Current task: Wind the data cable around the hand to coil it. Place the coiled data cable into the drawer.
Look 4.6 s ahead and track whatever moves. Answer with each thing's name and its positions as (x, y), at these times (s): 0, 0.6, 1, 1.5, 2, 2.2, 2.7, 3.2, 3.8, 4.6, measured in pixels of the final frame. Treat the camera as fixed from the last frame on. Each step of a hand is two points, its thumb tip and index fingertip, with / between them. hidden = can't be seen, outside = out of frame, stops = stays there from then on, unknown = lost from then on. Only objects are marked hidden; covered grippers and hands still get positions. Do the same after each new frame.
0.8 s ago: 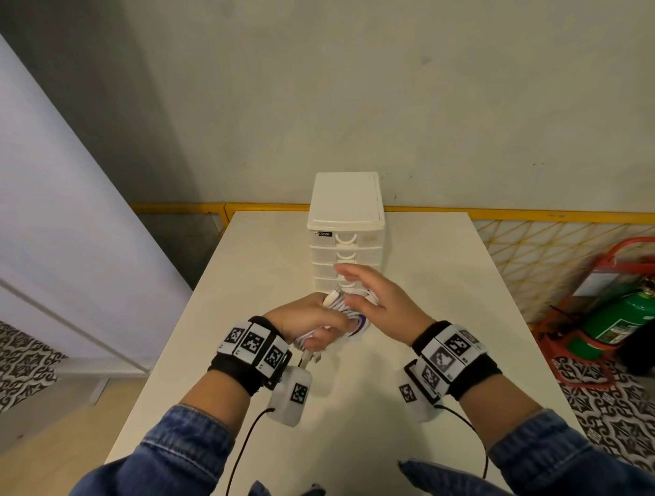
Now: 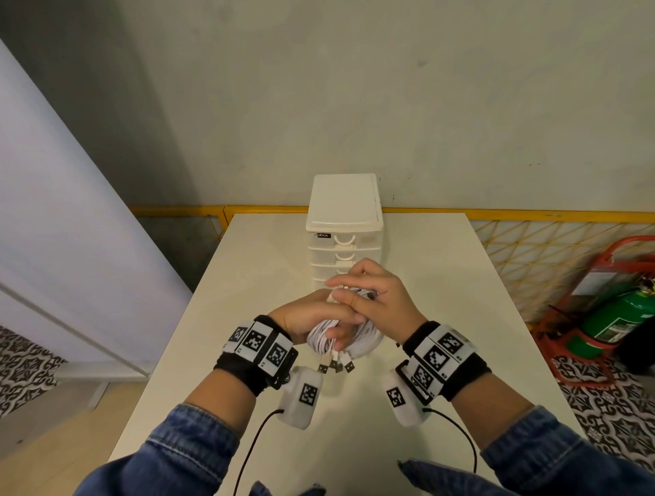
white data cable: (345, 329) (362, 303) (362, 307) (359, 307) (347, 313) (312, 287) (302, 242) (309, 243) (311, 247) (341, 281)
translucent plastic drawer: hidden hidden hidden hidden hidden (349, 281) (349, 281) (349, 277) (340, 294) (352, 292)
left hand: (369, 319)/(352, 331) (368, 290)/(352, 258) (372, 294)/(369, 267) (360, 262)/(366, 274) (348, 275)/(353, 281) (323, 251)/(324, 258) (325, 217)/(317, 225) (328, 215)/(321, 226) (327, 217)/(319, 229) (347, 250)/(341, 263)
right hand: (335, 291)/(326, 277) (371, 256)/(369, 264) (375, 259)/(366, 262) (367, 282)/(361, 264) (365, 281)/(358, 267) (368, 270)/(361, 277) (346, 274)/(344, 279) (344, 277)/(345, 283) (339, 318)/(341, 326) (379, 314)/(391, 323)

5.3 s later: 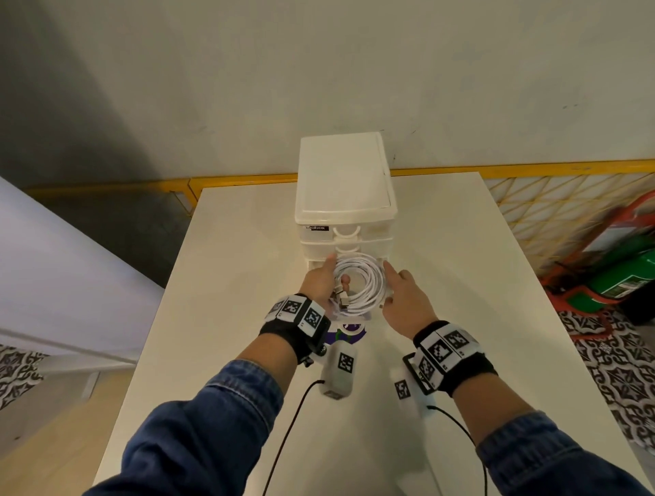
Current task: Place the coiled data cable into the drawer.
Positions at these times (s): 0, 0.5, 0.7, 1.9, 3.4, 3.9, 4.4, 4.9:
white data cable: (357, 283) (351, 290) (349, 291) (339, 292) (341, 276) (341, 276) hidden hidden
translucent plastic drawer: (352, 295) (350, 296) (349, 297) (340, 300) (348, 279) (346, 281) stops
left hand: (333, 254)/(349, 271) (329, 271)/(329, 275) (330, 280)/(326, 276) (324, 278)/(318, 280) (331, 238)/(336, 204) stops
right hand: (388, 297)/(381, 260) (373, 303)/(368, 266) (366, 294)/(365, 268) (331, 335)/(336, 289) (354, 306)/(326, 277) (356, 299)/(370, 266) (353, 271)/(386, 244) (357, 273)/(390, 243)

